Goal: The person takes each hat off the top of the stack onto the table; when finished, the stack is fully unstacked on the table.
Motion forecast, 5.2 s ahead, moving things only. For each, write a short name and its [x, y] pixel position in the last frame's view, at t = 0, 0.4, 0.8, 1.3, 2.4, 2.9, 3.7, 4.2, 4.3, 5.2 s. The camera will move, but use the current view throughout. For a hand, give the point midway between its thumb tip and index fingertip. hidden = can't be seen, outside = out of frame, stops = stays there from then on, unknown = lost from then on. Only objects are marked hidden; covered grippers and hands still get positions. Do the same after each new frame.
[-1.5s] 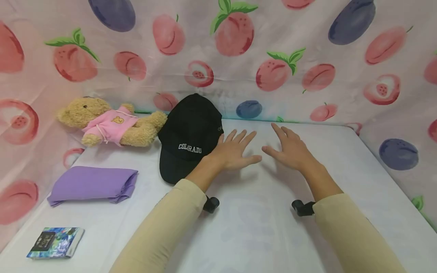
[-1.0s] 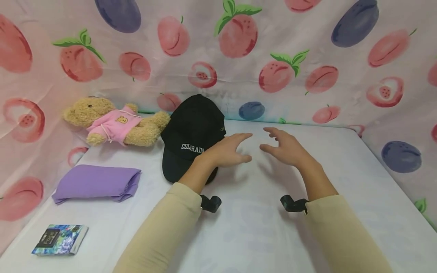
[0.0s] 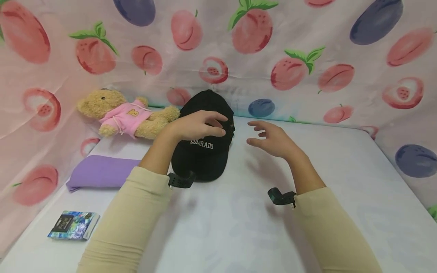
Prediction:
black cap with white COLORADO lettering: [203, 138] [203, 138] [203, 138] [202, 137] [201, 136] [204, 133] [213, 128] [222, 125] [223, 125] [234, 121]
left hand: [228, 127] [211, 122] [193, 125] [184, 129] [187, 125] [189, 121] [194, 124] [202, 121] [204, 122] [213, 117]
right hand: [248, 133] [234, 134] [227, 135] [225, 134] [221, 130] [224, 125] [238, 126] [248, 125] [249, 126] [259, 122]

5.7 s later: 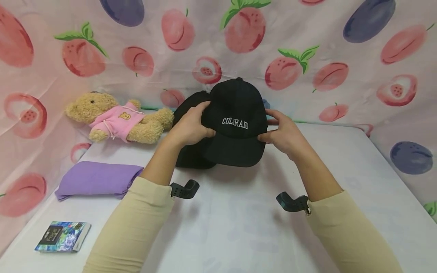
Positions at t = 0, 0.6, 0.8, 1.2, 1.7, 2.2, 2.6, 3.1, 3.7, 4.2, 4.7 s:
black cap with white COLORADO lettering: [236, 121] [244, 121] [247, 122] [251, 124] [257, 125] [261, 127] [265, 130] [271, 132] [279, 135] [283, 137] [289, 140]
left hand: [214, 117] [222, 117] [225, 118] [230, 119] [236, 121] [241, 123] [245, 126] [252, 129] [260, 131] [264, 134] [270, 138]
right hand: [262, 123] [269, 121] [272, 122] [277, 124] [282, 126] [286, 128] [290, 130] [296, 132] [302, 134] [308, 136] [315, 139]

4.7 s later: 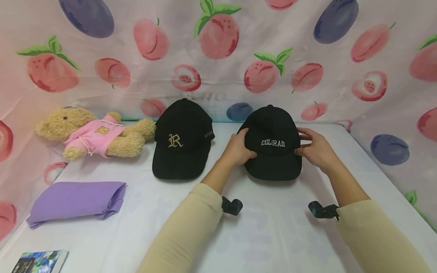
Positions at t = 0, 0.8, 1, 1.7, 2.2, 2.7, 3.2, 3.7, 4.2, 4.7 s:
black cap with white COLORADO lettering: [272, 141] [281, 144] [282, 144] [287, 147] [290, 148] stops
left hand: [253, 140] [261, 143] [263, 144] [267, 147] [271, 148] [274, 147] [275, 149] [275, 150] [273, 151] [269, 155]
right hand: [296, 138] [304, 140] [306, 141] [311, 144] [310, 147] [307, 145] [302, 143] stops

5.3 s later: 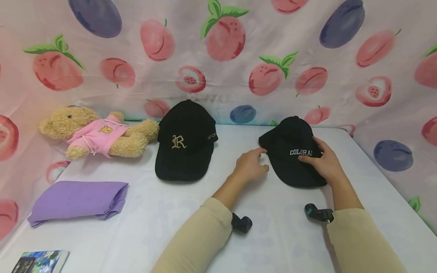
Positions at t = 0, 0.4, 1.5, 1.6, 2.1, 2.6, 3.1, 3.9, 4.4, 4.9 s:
black cap with white COLORADO lettering: [296, 150] [296, 150] [299, 149] [300, 149] [302, 149] [304, 149] [306, 148] [308, 146] [311, 145] [313, 146]
left hand: [266, 158] [260, 160] [261, 170] [261, 170] [260, 171] [259, 171] [258, 171] [255, 171] [252, 171] [245, 169]
right hand: [307, 145] [308, 144] [311, 144] [311, 144] [314, 143] [316, 142] [318, 141] [322, 140] [325, 140] [327, 139]

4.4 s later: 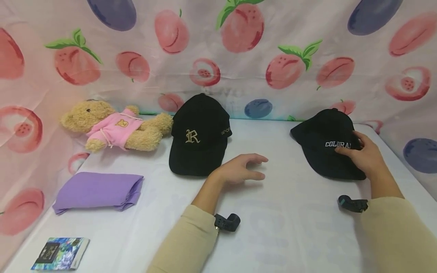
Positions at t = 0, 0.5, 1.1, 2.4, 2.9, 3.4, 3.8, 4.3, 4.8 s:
black cap with white COLORADO lettering: [332, 143] [333, 143] [337, 143] [346, 142] [348, 142] [351, 142] [353, 142] stops
left hand: [267, 169] [260, 166] [255, 166] [249, 165] [246, 165] [242, 164] [236, 163] [230, 159] [227, 156]
right hand: [348, 137] [351, 137] [355, 137] [365, 139] [367, 138] [372, 139] [373, 140] [379, 140] [376, 133]

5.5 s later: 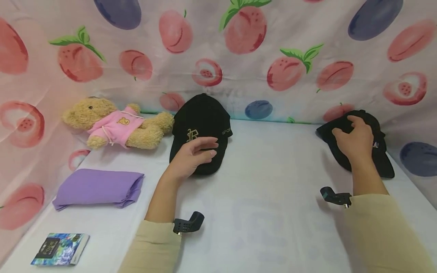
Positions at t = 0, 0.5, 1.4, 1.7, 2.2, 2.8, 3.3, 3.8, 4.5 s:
left hand: [218, 147] [209, 142] [195, 137] [193, 137] [184, 134] [176, 131] [176, 131] [174, 134] [174, 137]
right hand: [346, 121] [327, 120] [286, 125] [280, 123] [266, 126] [255, 128] [247, 132] [243, 134] [233, 138]

